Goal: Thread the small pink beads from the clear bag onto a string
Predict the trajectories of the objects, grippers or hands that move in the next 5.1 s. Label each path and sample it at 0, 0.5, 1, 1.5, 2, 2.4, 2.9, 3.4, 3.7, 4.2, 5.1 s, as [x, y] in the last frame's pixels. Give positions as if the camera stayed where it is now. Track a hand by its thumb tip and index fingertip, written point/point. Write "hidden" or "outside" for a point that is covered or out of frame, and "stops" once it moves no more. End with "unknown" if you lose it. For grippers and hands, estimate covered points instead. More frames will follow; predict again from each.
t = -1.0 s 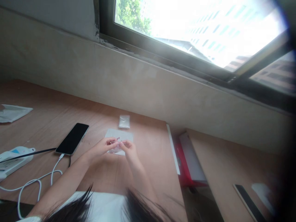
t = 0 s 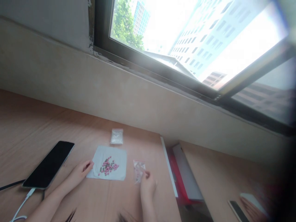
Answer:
small clear zip bag: hidden hidden [117, 136] [116, 138] [112, 167] [109, 172] [105, 173] [106, 172] [106, 171] [104, 175] [98, 171]
left hand: [93, 164]/[91, 169] [93, 165]/[92, 170] [93, 165]/[93, 169] [94, 165]/[93, 169] [105, 168]/[104, 171] [110, 176]/[109, 180] [102, 172]/[102, 173] [103, 172]/[109, 159] [104, 176]/[113, 162] [106, 183]/[111, 164] [101, 177]/[104, 163]
right hand: [146, 172]/[146, 172] [120, 144]/[116, 142] [121, 142]/[117, 142] [122, 140]/[119, 142] [122, 163]/[119, 166] [110, 172]/[110, 178] [111, 175]/[111, 180] [110, 174]/[110, 179] [106, 178]/[107, 183] [112, 172]/[110, 176] [115, 163]/[114, 162]

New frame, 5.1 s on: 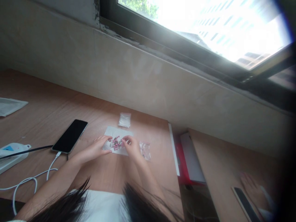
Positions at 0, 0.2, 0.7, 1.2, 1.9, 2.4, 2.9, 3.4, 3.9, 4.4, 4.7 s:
small clear zip bag: [109, 145] [109, 143] [107, 143] [109, 143] [108, 143] [109, 143] [107, 145] [107, 146] [111, 149] [114, 150] [114, 147]
left hand: [112, 149]/[113, 139] [112, 148]/[112, 138] [110, 147]/[111, 137] [111, 147]/[112, 138] [111, 147]/[111, 138] [112, 146]/[113, 137] [110, 148]/[111, 139] [109, 151]/[110, 141] [114, 152]/[116, 145] [106, 145]/[110, 143] [106, 146]/[110, 145]
right hand: [123, 140]/[122, 140] [121, 137]/[121, 137] [122, 139]/[123, 140] [122, 142]/[122, 140] [123, 143]/[123, 142] [124, 142]/[125, 139] [127, 147]/[127, 145] [126, 144]/[126, 145] [115, 150]/[112, 149] [121, 153]/[118, 147] [126, 146]/[126, 144]

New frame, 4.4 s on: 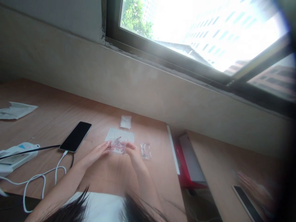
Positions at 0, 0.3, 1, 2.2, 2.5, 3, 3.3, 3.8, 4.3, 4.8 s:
small clear zip bag: [117, 147] [118, 144] [117, 144] [117, 140] [118, 142] [120, 144] [121, 144] [121, 145] [121, 145] [146, 149]
left hand: [110, 142]/[114, 142] [110, 143]/[114, 143] [109, 144]/[112, 142] [111, 141]/[111, 136] [113, 143]/[112, 140] [117, 139]/[119, 140] [119, 142]/[118, 145] [120, 143]/[121, 145] [118, 141]/[117, 144] [109, 139]/[109, 142]
right hand: [124, 149]/[121, 144] [128, 145]/[128, 143] [128, 144]/[127, 144] [125, 144]/[125, 143] [125, 140]/[126, 138] [126, 141]/[126, 142] [125, 141]/[124, 143] [124, 143]/[124, 145] [126, 141]/[126, 145] [149, 147]/[149, 149]

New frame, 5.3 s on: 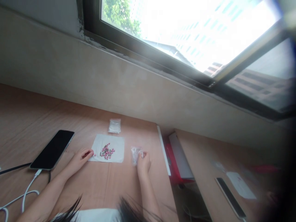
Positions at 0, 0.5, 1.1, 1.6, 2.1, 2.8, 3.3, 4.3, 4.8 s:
small clear zip bag: hidden hidden [121, 125] [108, 154] [104, 159] [105, 156] [103, 153] [100, 153] [96, 154]
left hand: [94, 152]/[95, 154] [94, 153]/[95, 155] [95, 151]/[95, 155] [101, 155]/[102, 158] [105, 162]/[102, 166] [103, 155]/[101, 160] [100, 153]/[106, 148] [101, 158]/[102, 148] [101, 157]/[101, 149]
right hand: [142, 154]/[143, 154] [121, 135]/[120, 126] [128, 130]/[125, 128] [116, 157]/[118, 154] [105, 158]/[106, 163] [110, 158]/[109, 162] [110, 154]/[110, 159] [108, 149]/[108, 148] [113, 149]/[113, 150]

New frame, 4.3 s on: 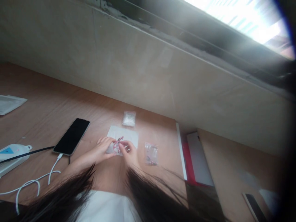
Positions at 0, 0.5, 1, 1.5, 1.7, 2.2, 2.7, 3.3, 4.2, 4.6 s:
small clear zip bag: [113, 148] [109, 149] [109, 149] [110, 147] [108, 147] [109, 146] [109, 146] [109, 145] [115, 147] [118, 159]
left hand: [114, 153]/[115, 143] [114, 153]/[115, 144] [114, 153]/[115, 144] [114, 151]/[115, 142] [113, 150]/[113, 142] [113, 150]/[114, 141] [113, 149]/[113, 141] [114, 149]/[114, 140] [120, 151]/[120, 140] [117, 151]/[116, 151]
right hand: [122, 145]/[122, 144] [127, 144]/[126, 145] [127, 147]/[127, 145] [123, 140]/[123, 137] [124, 138]/[123, 136] [120, 141]/[121, 141] [123, 140]/[123, 140] [121, 145]/[120, 143] [120, 149]/[120, 149] [129, 150]/[130, 147]

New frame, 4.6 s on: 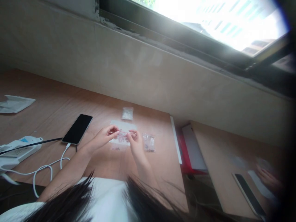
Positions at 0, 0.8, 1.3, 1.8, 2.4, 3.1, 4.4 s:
small clear zip bag: [120, 140] [120, 136] [119, 136] [119, 136] [126, 140] [149, 143] [152, 136]
left hand: [120, 133]/[119, 134] [120, 129]/[118, 134] [119, 129]/[118, 134] [121, 130]/[120, 134] [117, 129]/[116, 134] [114, 135]/[115, 138] [113, 136]/[112, 139]
right hand: [129, 133]/[130, 132] [126, 131]/[125, 133] [126, 132]/[125, 134] [123, 131]/[124, 133] [130, 138]/[130, 140] [154, 143]/[155, 142] [151, 133]/[160, 132]

